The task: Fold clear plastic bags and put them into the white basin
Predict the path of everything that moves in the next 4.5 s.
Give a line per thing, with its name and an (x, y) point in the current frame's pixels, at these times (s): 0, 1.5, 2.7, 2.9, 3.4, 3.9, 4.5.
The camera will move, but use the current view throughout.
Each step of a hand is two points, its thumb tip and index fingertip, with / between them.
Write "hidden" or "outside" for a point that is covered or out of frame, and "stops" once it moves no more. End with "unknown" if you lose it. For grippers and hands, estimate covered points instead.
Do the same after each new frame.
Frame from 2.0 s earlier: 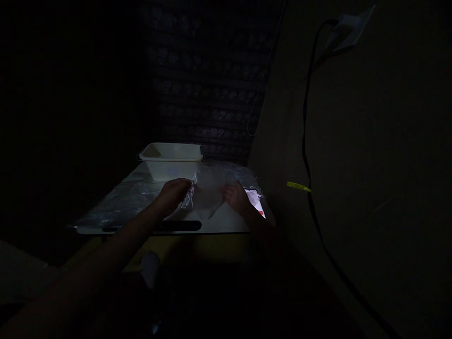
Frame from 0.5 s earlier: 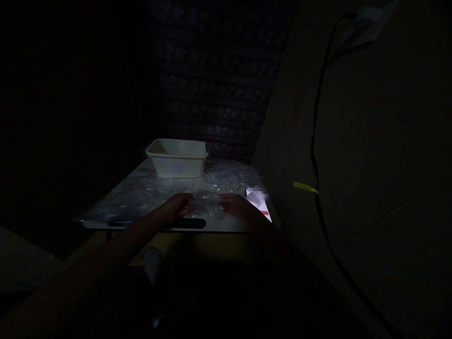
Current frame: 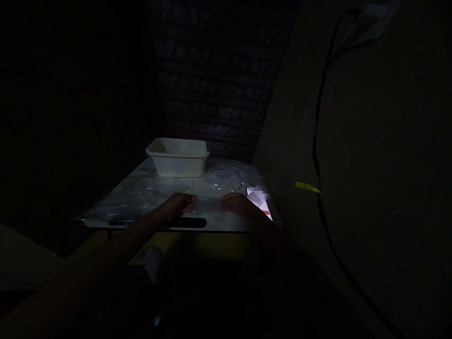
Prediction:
clear plastic bag: (208, 204) (208, 207) (199, 204) (195, 201) (206, 196) (206, 202) (206, 207)
right hand: (224, 202)/(223, 200) (211, 211)/(217, 199) (208, 189)/(207, 179) (213, 186)/(213, 187) (210, 196)/(215, 200) (215, 199)/(213, 196) (203, 210)/(203, 199)

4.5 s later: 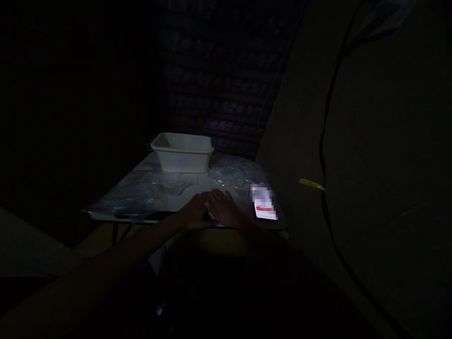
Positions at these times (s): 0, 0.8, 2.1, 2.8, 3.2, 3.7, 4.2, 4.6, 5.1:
clear plastic bag: (210, 202) (210, 206) (211, 194) (209, 191) (196, 168) (197, 169) (191, 164) (192, 166) (196, 168)
white plastic basin: (182, 153) (182, 153) (182, 153) (180, 149) (178, 162) (180, 160) (177, 154) stops
left hand: (216, 225)/(217, 198) (216, 228)/(213, 202) (190, 174)/(190, 167) (180, 168)/(181, 167) (181, 184)/(179, 185) (181, 183)/(180, 185) (179, 176)/(178, 177) (180, 178)/(180, 180) (181, 180)/(181, 182)
right hand: (207, 206)/(207, 195) (210, 205)/(208, 194) (211, 194)/(212, 195) (212, 187)/(212, 189) (199, 161)/(198, 162) (199, 166)/(198, 165) (197, 163)/(192, 165) (198, 171)/(197, 170) (202, 162)/(199, 160)

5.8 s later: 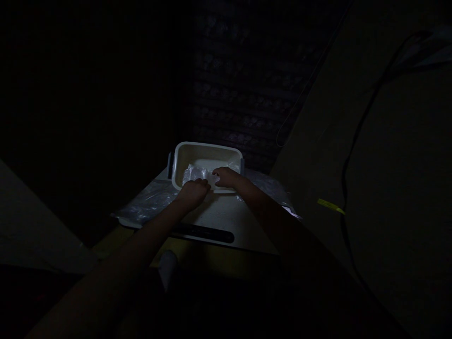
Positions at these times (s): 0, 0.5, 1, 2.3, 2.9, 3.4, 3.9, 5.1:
clear plastic bag: hidden hidden hidden (264, 197) (255, 201) (252, 200) (245, 202) (254, 202)
left hand: (206, 192)/(206, 192) (205, 193)/(205, 193) (205, 193)/(205, 194) (208, 185)/(211, 165) (245, 204)/(246, 195) (250, 199)/(246, 199) (248, 195)/(241, 198) (248, 196)/(247, 199)
right hand: (217, 184)/(212, 176) (218, 178)/(218, 178) (216, 180)/(212, 182) (279, 202)/(273, 200) (262, 202)/(258, 203) (261, 198)/(257, 192) (247, 201)/(244, 201) (265, 192)/(265, 194)

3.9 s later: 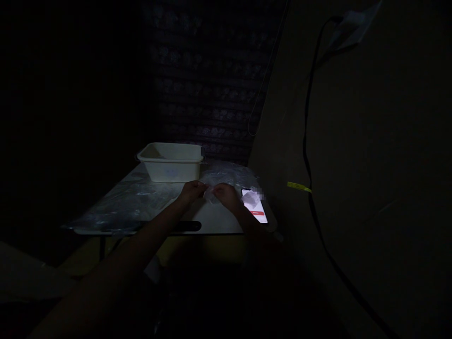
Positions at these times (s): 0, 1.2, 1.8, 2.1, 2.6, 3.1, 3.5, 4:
clear plastic bag: (210, 193) (217, 192) (212, 184) (202, 181) (210, 202) (211, 204) (197, 205) (202, 205)
left hand: (209, 186)/(204, 190) (209, 187)/(210, 190) (196, 178)/(195, 178) (184, 173)/(182, 174) (196, 180)/(195, 178) (205, 196)/(209, 184) (189, 181)/(188, 181) (188, 188)/(187, 184)
right hand: (212, 192)/(211, 193) (224, 181)/(226, 183) (229, 183)/(229, 185) (228, 192)/(233, 196) (217, 178)/(216, 179) (217, 175)/(219, 183) (208, 186)/(207, 190) (214, 183)/(213, 185)

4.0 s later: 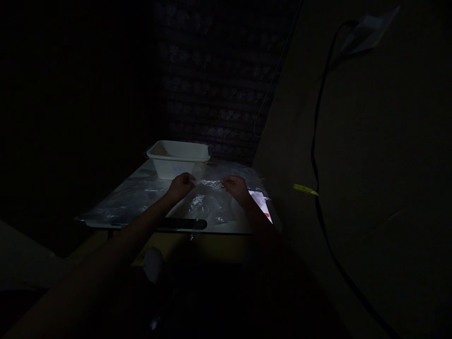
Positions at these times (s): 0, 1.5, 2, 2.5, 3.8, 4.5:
clear plastic bag: (208, 203) (212, 206) (216, 211) (217, 215) (219, 215) (211, 215)
left hand: (195, 186)/(194, 182) (204, 203)/(208, 201) (210, 222)/(203, 216) (215, 227)/(215, 211) (218, 222)/(214, 205) (218, 255)/(215, 252)
right hand: (221, 182)/(220, 184) (223, 185)/(223, 177) (230, 210)/(231, 210) (236, 204)/(234, 204) (239, 210)/(238, 205) (235, 201)/(232, 198)

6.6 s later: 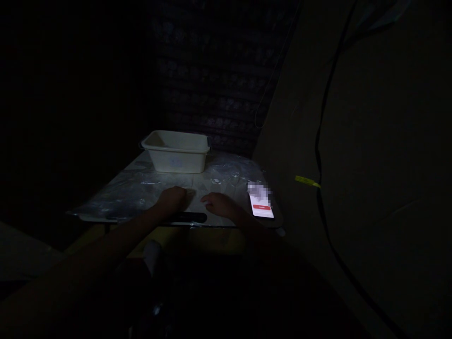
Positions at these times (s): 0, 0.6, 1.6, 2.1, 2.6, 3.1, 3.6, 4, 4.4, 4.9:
clear plastic bag: (203, 204) (204, 202) (217, 200) (216, 201) (209, 204) (207, 203) (210, 207) (209, 212) (211, 223) (210, 209)
left hand: (188, 199)/(182, 201) (192, 195)/(192, 184) (198, 204)/(209, 187) (200, 198)/(203, 187) (200, 218)/(203, 200) (198, 212)/(199, 196) (183, 230)/(199, 205) (194, 225)/(203, 222) (194, 233)/(205, 212) (194, 210)/(194, 215)
right hand: (207, 207)/(200, 202) (209, 202)/(200, 199) (235, 187)/(238, 179) (236, 182)/(233, 178) (212, 209)/(212, 196) (213, 209)/(213, 195) (233, 210)/(224, 199) (228, 232)/(220, 210) (227, 222)/(218, 220) (228, 209)/(222, 207)

